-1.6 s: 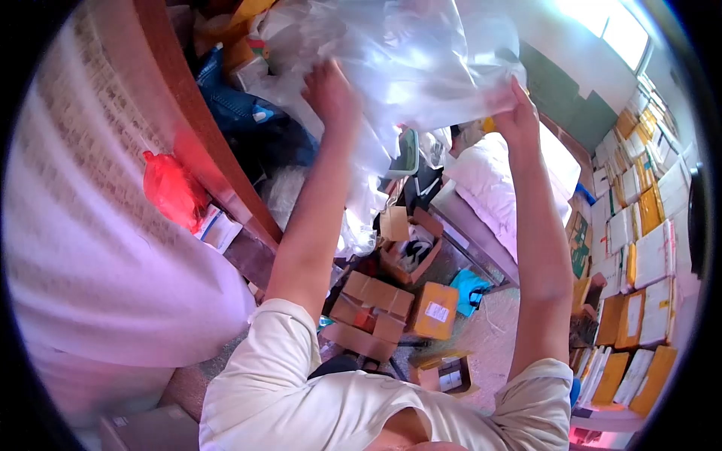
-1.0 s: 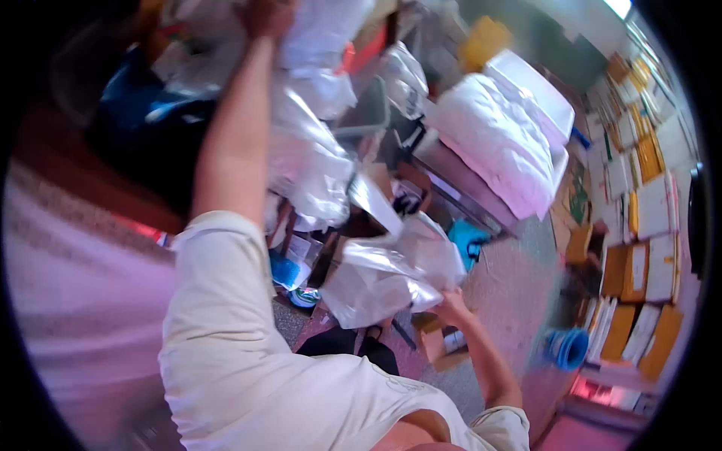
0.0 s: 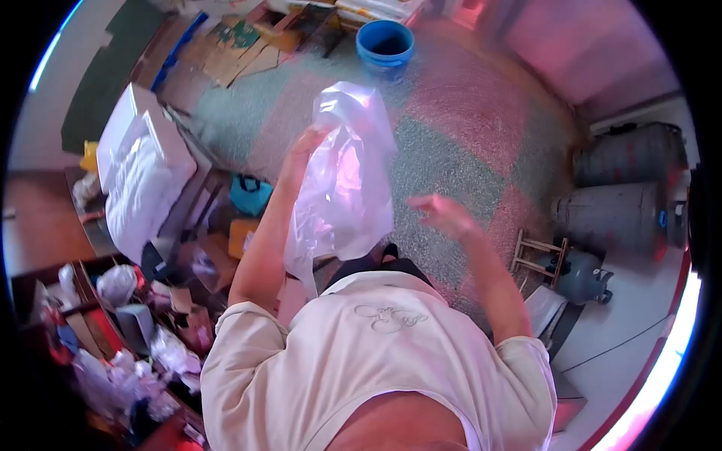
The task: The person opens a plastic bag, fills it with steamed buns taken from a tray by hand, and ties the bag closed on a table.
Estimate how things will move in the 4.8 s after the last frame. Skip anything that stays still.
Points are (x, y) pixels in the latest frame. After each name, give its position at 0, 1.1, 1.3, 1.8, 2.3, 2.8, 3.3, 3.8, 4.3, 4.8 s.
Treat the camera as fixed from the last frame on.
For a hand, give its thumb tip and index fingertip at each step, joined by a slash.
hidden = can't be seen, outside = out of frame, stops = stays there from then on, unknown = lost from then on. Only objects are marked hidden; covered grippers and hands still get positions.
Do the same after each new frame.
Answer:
clear plastic bag: (344, 180) outside outside outside outside outside outside (612, 9) hidden (653, 67)
scalloped fabric curtain: (587, 51) outside outside (607, 21) hidden (602, 4) (602, 4) hidden hidden hidden
left hand: (321, 132)/(335, 125) outside outside outside outside outside unknown
right hand: (434, 197)/(418, 199) outside outside (590, 12)/(594, 18) outside outside/(577, 3) (608, 19)/(607, 20) unknown

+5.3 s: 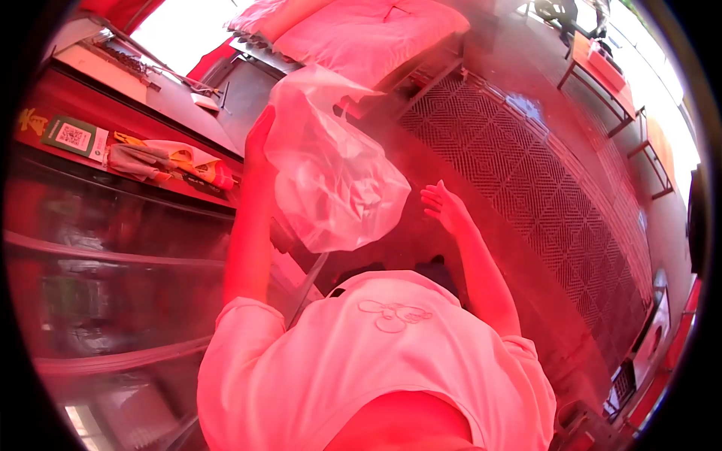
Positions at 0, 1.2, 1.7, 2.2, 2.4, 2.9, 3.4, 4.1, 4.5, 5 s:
clear plastic bag: (333, 169) (450, 41) (486, 58) (506, 50) (515, 46) (508, 11) outside outside outside outside
left hand: (266, 108)/(284, 98) (435, 18)/(435, 18) (478, 47)/(477, 48) (525, 52)/(518, 53) (525, 46)/(520, 46) (470, 5)/(470, 5) outside outside outside outside
right hand: (442, 178)/(427, 185) (501, 32)/(502, 33) (521, 50)/(519, 49) (524, 49)/(521, 49) (525, 48)/(524, 47) (543, 17)/(543, 17) (531, 2)/(529, 1) outside outside outside

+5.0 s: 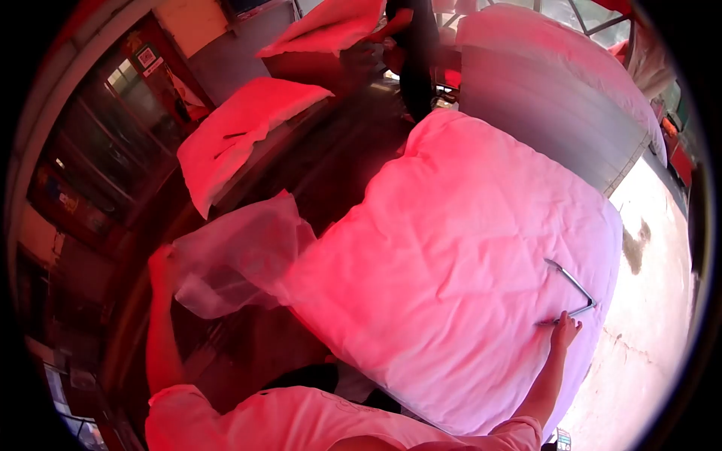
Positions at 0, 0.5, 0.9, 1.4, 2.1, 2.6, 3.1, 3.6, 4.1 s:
clear plastic bag: (243, 259) (230, 321) (253, 343) (236, 332) (257, 330) (281, 302) (229, 260) (215, 249) (236, 189)
metal tongs: (573, 295) (566, 275) (535, 250) (511, 254) hidden hidden hidden hidden hidden
white quilt: (463, 271) (463, 271) (463, 271) (459, 260) (538, 278) (534, 250) stops
left hand: (173, 257)/(175, 255) (160, 334)/(160, 338) (200, 321)/(197, 321) (203, 311)/(200, 303) (209, 313)/(202, 259) (226, 293)/(238, 238) (182, 249)/(179, 228) (184, 244)/(190, 236) (204, 182)/(216, 174)
right hand: (559, 322)/(563, 315) (551, 296)/(564, 282) (505, 235)/(523, 218) (325, 302)/(329, 297) (590, 376)/(595, 374) (343, 312)/(345, 300) (274, 289)/(272, 282) (266, 239)/(271, 244) (273, 168)/(276, 173)

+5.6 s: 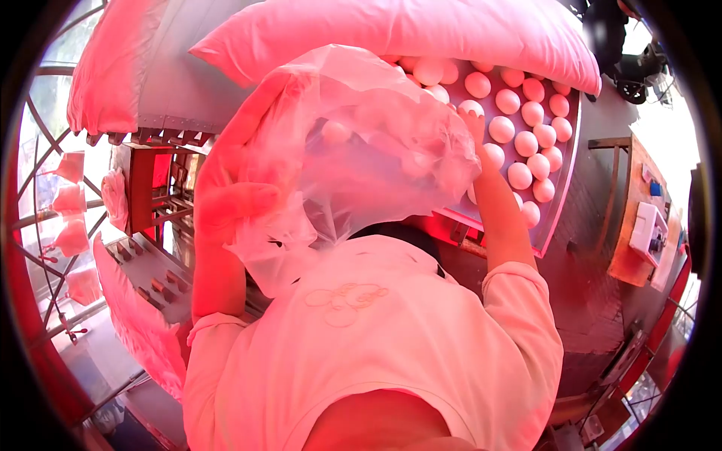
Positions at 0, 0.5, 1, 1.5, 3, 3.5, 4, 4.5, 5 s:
clear plastic bag: (350, 152) (384, 115) (354, 115) (421, 108) (430, 122) (409, 105) (410, 49) (414, 76) (508, 144)
round white bun: hidden (486, 183) (486, 183) (505, 188) hidden hidden hidden hidden hidden
round white bun: hidden (466, 138) (460, 158) (503, 186) hidden hidden hidden hidden hidden
round white bun: (491, 157) (491, 157) (491, 157) (491, 157) (467, 207) hidden hidden hidden hidden
round white bun: hidden (473, 135) (473, 135) (473, 135) (473, 135) (473, 135) (467, 120) hidden hidden
left hand: (245, 212)/(256, 108) (285, 181)/(350, 65) (235, 141)/(271, 40) (378, 164)/(419, 45) (402, 168)/(444, 54) (326, 118)/(380, 19) (345, 77)/(398, 4) (333, 94)/(405, 15) (431, 130)/(469, 46)
right hand: (448, 122)/(450, 106) (353, 142)/(363, 128) (426, 173)/(431, 150) (508, 211)/(493, 174) (463, 216)/(449, 167) (471, 140)/(481, 135) (466, 126)/(476, 99) (371, 145)/(375, 108) (539, 219)/(542, 208)

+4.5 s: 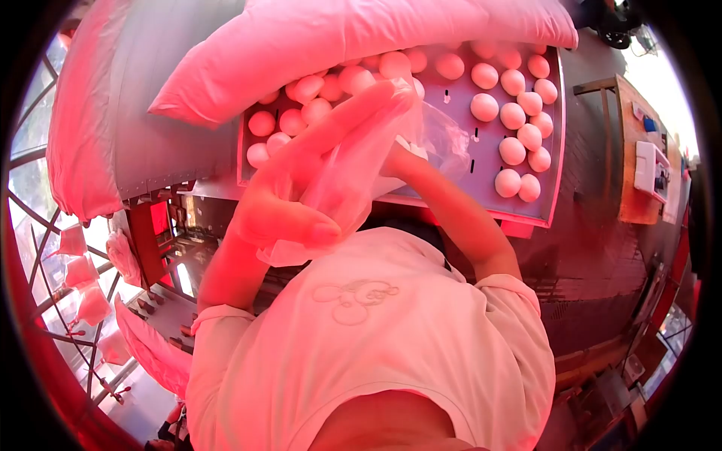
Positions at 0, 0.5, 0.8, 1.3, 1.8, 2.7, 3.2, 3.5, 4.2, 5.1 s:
clear plastic bag: (367, 163) (492, 197) (541, 214) (550, 219) (547, 165) (538, 164) (521, 139) (492, 136) (495, 124) (474, 115)
round white bun: (512, 151) (512, 151) (512, 151) (512, 151) (512, 151) (512, 151) (510, 141) (537, 156) hidden hidden
round white bun: (512, 115) (512, 115) (512, 115) (512, 115) (512, 115) (512, 115) (513, 115) (530, 126) hidden hidden
round white bun: (529, 103) (529, 103) (529, 103) (529, 103) (529, 103) (529, 103) (529, 103) (529, 103) (528, 101) (424, 116)
round white bun: (484, 107) (484, 107) (484, 107) (484, 107) (484, 107) (484, 107) (484, 107) (484, 107) (484, 107) (425, 144)
left hand: (281, 230)/(340, 61) (396, 240)/(431, 78) (515, 275)/(502, 116) (546, 283)/(510, 130) (559, 205)/(474, 67) (542, 184)/(478, 58) (513, 148)/(434, 26) (504, 171)/(432, 35) (478, 115)/(395, 17) (465, 110)/(370, 28)
right hand: (353, 166)/(348, 126) (539, 203)/(540, 188) (510, 189)/(528, 176) (422, 209)/(419, 147) (528, 150)/(545, 132) (467, 149)/(444, 116) (507, 128)/(527, 114) (535, 139)/(534, 116) (525, 109)/(533, 89) (447, 149)/(434, 121)

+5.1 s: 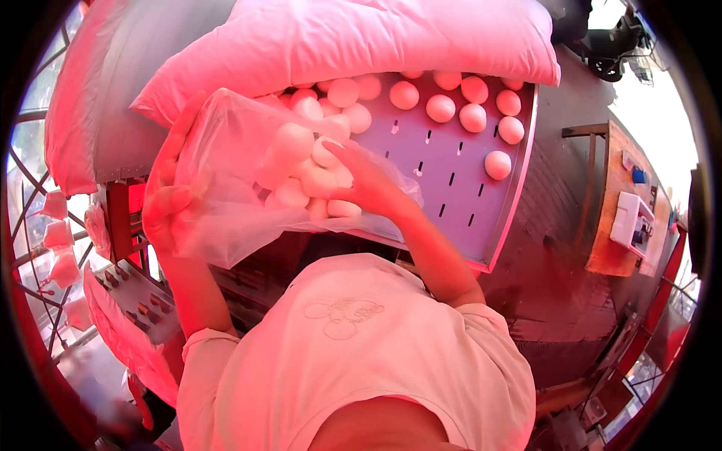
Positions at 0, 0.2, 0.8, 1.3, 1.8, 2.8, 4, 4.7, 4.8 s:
clear plastic bag: (276, 175) (288, 173) (235, 163) (218, 203) (331, 242) (237, 215) (257, 221) (237, 218) (231, 209)
round white bun: (498, 165) (495, 161) (486, 148) hidden hidden hidden hidden hidden hidden
round white bun: hidden hidden hidden hidden (355, 118) (355, 118) (355, 118) (353, 123) (372, 97)
round white bun: hidden hidden hidden hidden hidden hidden hidden (332, 110) (354, 75)
left hand: (201, 191)/(210, 99) (171, 201)/(187, 105) (186, 204)/(213, 84) (171, 213)/(183, 127) (232, 309)/(248, 203) (211, 283)/(241, 210) (243, 302)/(274, 242) (226, 270)/(252, 195) (211, 239)/(238, 163)
right hand: (335, 188)/(333, 158) (483, 142)/(500, 130) (478, 124)/(486, 110) (344, 149)/(355, 103) (492, 240)/(486, 234) (302, 139)/(287, 129) (322, 137)/(323, 144) (329, 115)/(333, 107) (338, 103)/(335, 89)

